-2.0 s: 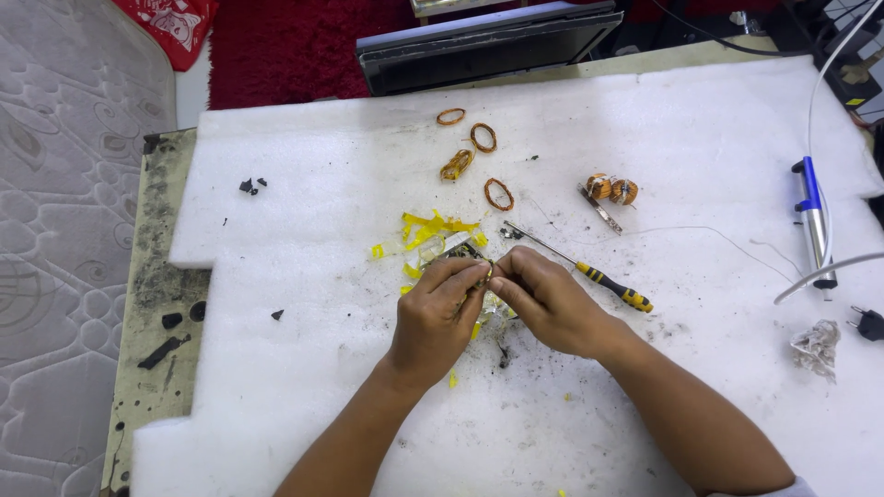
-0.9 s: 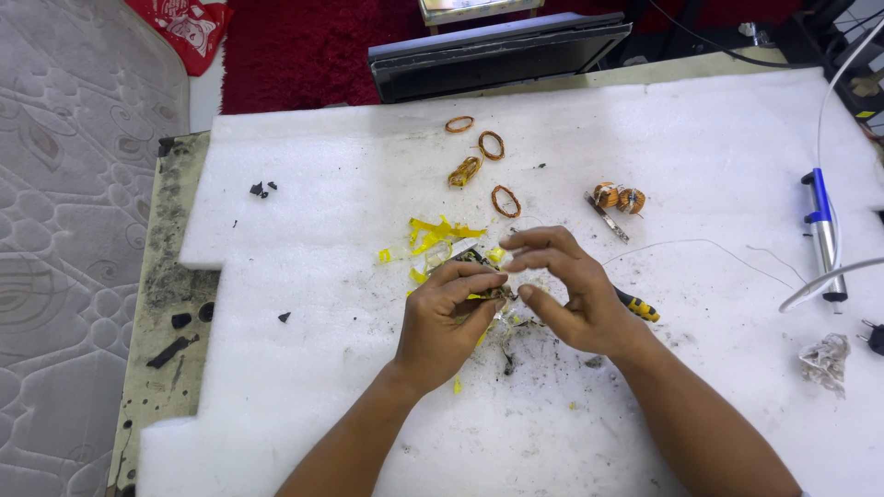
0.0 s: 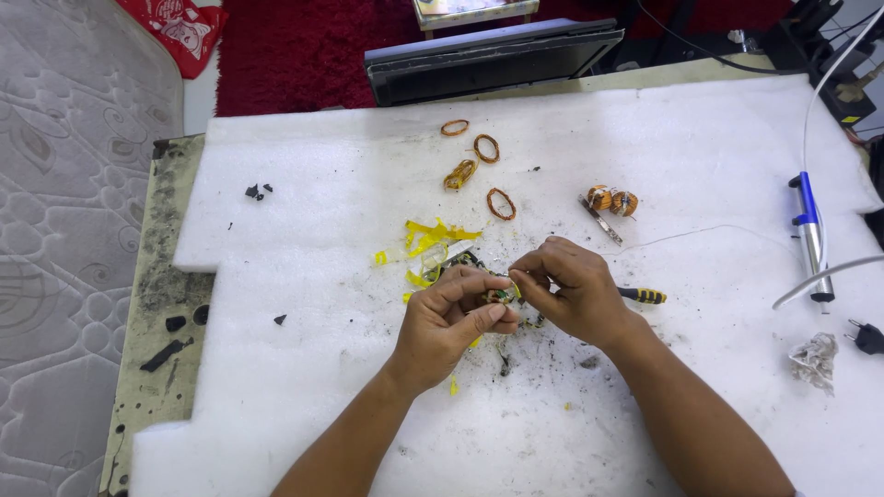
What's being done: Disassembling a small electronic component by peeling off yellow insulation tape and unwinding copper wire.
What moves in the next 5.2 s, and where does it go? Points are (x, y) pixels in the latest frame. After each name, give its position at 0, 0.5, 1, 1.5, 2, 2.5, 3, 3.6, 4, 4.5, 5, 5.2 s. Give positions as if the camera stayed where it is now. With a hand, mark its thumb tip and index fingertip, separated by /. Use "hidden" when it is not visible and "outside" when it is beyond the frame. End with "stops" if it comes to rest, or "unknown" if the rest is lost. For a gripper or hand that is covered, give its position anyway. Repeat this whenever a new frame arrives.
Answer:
small green ring core wound with copper wire: (503, 294) (494, 292) (434, 247) (263, 226) (451, 275) (513, 358) (520, 354) (460, 276) (471, 285) (467, 280) (411, 243) (259, 217)
thin copper wire strand: (677, 233) (667, 226) (662, 217) (658, 239) (609, 255) (642, 251) (646, 253) (551, 277) (571, 264) (600, 245) (633, 224) (341, 257)
left hand: (501, 306)/(509, 283) (495, 300)/(498, 278) (438, 256)/(433, 234) (266, 230)/(254, 226) (446, 279)/(457, 244) (509, 370)/(529, 348) (528, 363)/(534, 356) (453, 276)/(463, 267) (472, 288)/(478, 277) (470, 289)/(474, 271) (417, 255)/(404, 236) (263, 231)/(245, 219)
right hand: (510, 275)/(513, 274) (551, 234)/(550, 236) (511, 278)/(512, 278) (544, 231)/(546, 228) (485, 319)/(511, 332) (515, 296)/(530, 313) (503, 306)/(517, 300) (651, 213)/(636, 187) (669, 187)/(654, 168) (577, 208)/(550, 226) (608, 212)/(602, 185) (674, 187)/(643, 168)

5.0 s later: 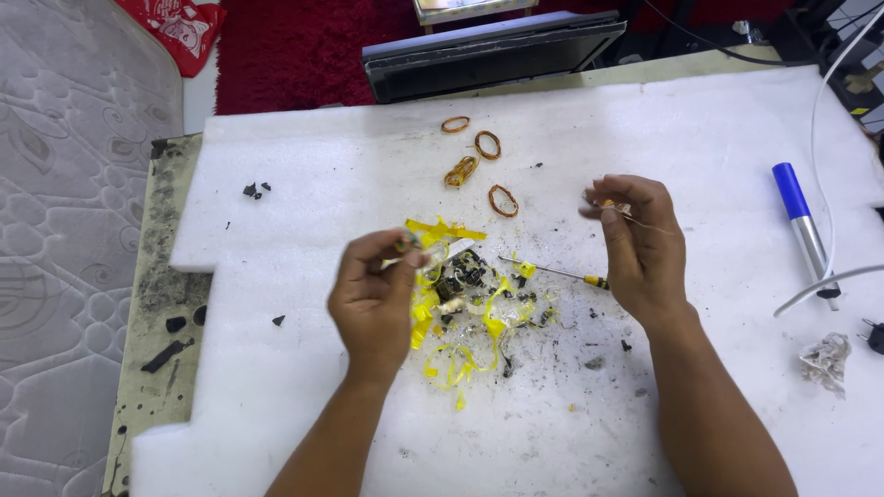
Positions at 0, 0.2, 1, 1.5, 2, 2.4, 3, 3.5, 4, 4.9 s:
small green ring core wound with copper wire: (409, 243) (254, 219) (480, 274) (480, 273) (483, 275) (478, 274) (484, 279) (494, 279) (487, 281) (495, 279)
thin copper wire strand: (635, 221) (338, 258) (670, 387) (664, 401) (648, 449) (572, 421) (486, 393) (506, 385) (496, 430) (542, 434)
left hand: (415, 255)/(402, 236) (258, 233)/(239, 222) (476, 290)/(475, 266) (479, 289)/(473, 266) (492, 300)/(475, 270) (480, 289)/(469, 269) (482, 290)/(477, 270) (489, 295)/(491, 280) (482, 291)/(483, 272) (492, 295)/(505, 281)
right hand: (610, 209)/(604, 181) (677, 182)/(645, 163) (541, 322)/(546, 355) (533, 325)/(537, 353) (531, 326)/(535, 353) (530, 327)/(537, 354) (491, 299)/(491, 293) (498, 292)/(493, 294) (492, 297)/(488, 293) (503, 284)/(504, 277)

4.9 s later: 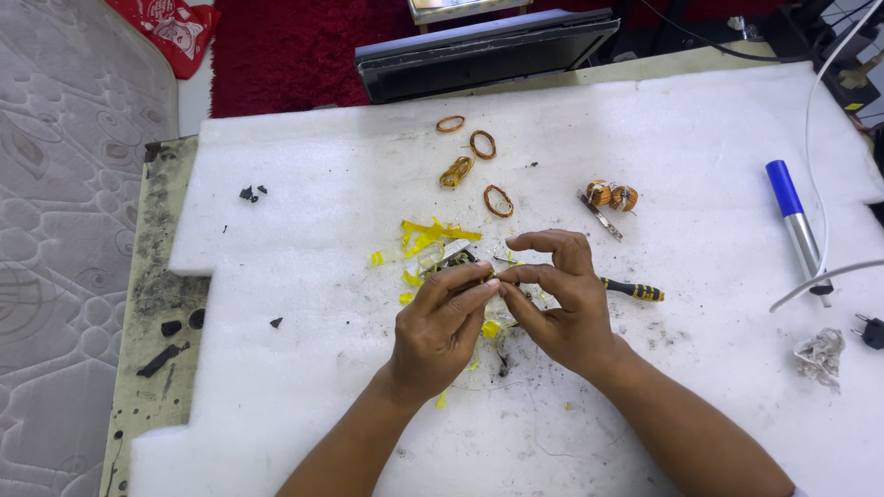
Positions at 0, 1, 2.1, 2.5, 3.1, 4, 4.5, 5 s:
small green ring core wound with copper wire: (492, 279) (454, 271) (464, 275) (463, 275) (463, 271) (473, 275) (465, 275) (478, 280)
black and yellow screwdriver: (594, 282) (589, 259) (547, 351) (547, 352) (549, 355) (548, 358) (549, 360) (537, 353)
left hand: (489, 296)/(501, 281) (463, 281)/(459, 252) (468, 283)/(464, 260) (463, 282)/(463, 260) (463, 281)/(460, 261) (474, 287)/(472, 267) (465, 282)/(469, 258) (480, 294)/(474, 266)
right hand: (500, 284)/(501, 277) (561, 253)/(545, 233) (509, 306)/(475, 267) (507, 307)/(475, 267) (510, 301)/(477, 263) (508, 301)/(481, 268) (506, 308)/(475, 271) (487, 308)/(474, 304)

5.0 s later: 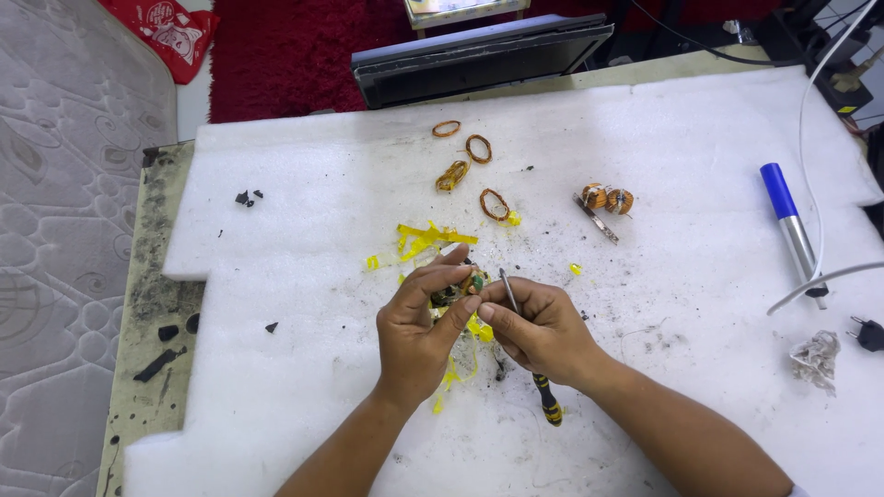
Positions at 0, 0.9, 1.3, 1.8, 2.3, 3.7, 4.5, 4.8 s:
black and yellow screwdriver: (533, 356) (540, 350) (535, 347) (529, 364) (531, 364) (538, 371) (542, 350) (569, 343)
left hand: (476, 297)/(469, 270) (488, 308)/(487, 282) (475, 297)/(470, 273) (461, 287)/(460, 265) (464, 290)/(463, 270) (471, 295)/(467, 265) (461, 292)/(463, 261) (460, 295)/(462, 267)
right hand: (484, 312)/(470, 308) (497, 302)/(487, 315) (530, 271)/(491, 266) (493, 305)/(474, 263) (492, 303)/(471, 271) (509, 296)/(485, 264) (500, 301)/(474, 268) (550, 272)/(535, 234)

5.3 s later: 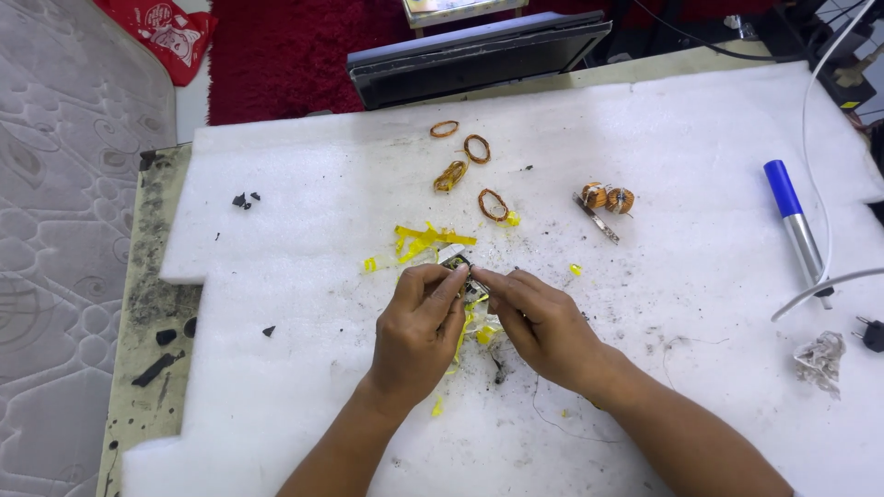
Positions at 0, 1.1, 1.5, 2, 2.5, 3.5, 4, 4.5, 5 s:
small green ring core wound with copper wire: (463, 283) (461, 285) (474, 294) (476, 281) (448, 259) (433, 249) (441, 253) (459, 263) (455, 278)
black and yellow screwdriver: (539, 345) (615, 255) stops
thin copper wire strand: (559, 425) (559, 425) (584, 428) (645, 373) (658, 358) (636, 259) (647, 235) (680, 247) (683, 245)
left hand: (456, 295)/(465, 268) (466, 293)/(466, 268) (481, 305)/(478, 280) (474, 293)/(475, 268) (440, 269)/(448, 242) (420, 260)/(435, 242) (430, 266)/(441, 240) (458, 277)/(458, 248) (461, 285)/(455, 254)
right hand: (496, 301)/(475, 269) (532, 243)/(523, 217) (492, 294)/(483, 291) (487, 270)/(486, 265) (444, 313)/(444, 308) (466, 301)/(453, 294) (469, 280)/(466, 276) (470, 272)/(468, 263) (481, 286)/(478, 281)

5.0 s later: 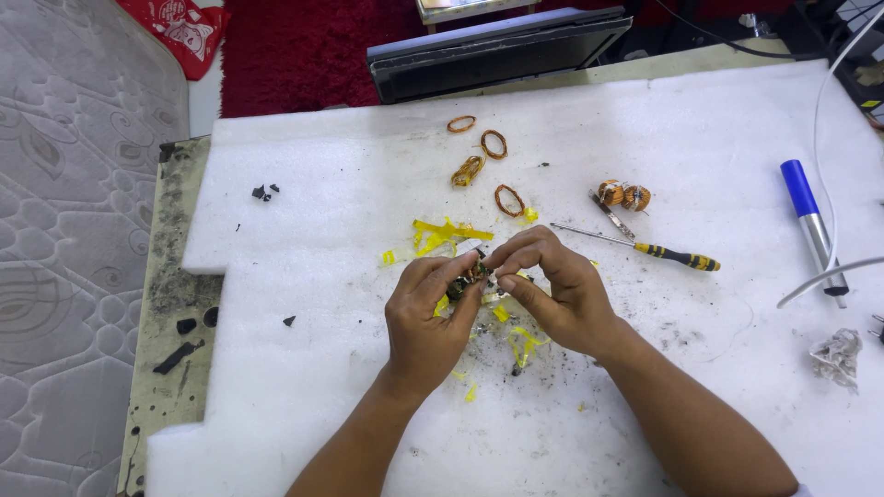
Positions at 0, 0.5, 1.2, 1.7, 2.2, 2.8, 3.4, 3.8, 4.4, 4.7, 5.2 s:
small green ring core wound with copper wire: (474, 272) (479, 277) (448, 261) (443, 264) (403, 238) (354, 226) (306, 218) (310, 216) (315, 217) (333, 218) (415, 239)
black and yellow screwdriver: (642, 247) (642, 247) (642, 247) (642, 247) (642, 247) (642, 247) (574, 264) (571, 221) (589, 221) (643, 160) (642, 186)
thin copper wire strand: (718, 235) (719, 227) (715, 224) hidden hidden (378, 235) (243, 216) (248, 209) (259, 204) (348, 177) hidden
left hand: (479, 279)/(474, 248) (487, 282)/(485, 258) (454, 267)/(448, 246) (446, 273)/(439, 255) (406, 250)/(398, 233) (353, 239)/(348, 223) (303, 228)/(299, 217) (306, 227)/(304, 216) (313, 229)/(309, 217) (335, 229)/(325, 218) (422, 251)/(409, 234)
right hand: (500, 279)/(497, 274) (491, 275)/(489, 270) (499, 353)/(493, 335) (493, 325)/(467, 284) (477, 383)/(446, 337) (517, 296)/(505, 271) (580, 288)/(591, 281) (559, 268)/(590, 231) (609, 202)/(628, 201) (683, 154)/(686, 166) (664, 170)/(668, 178)

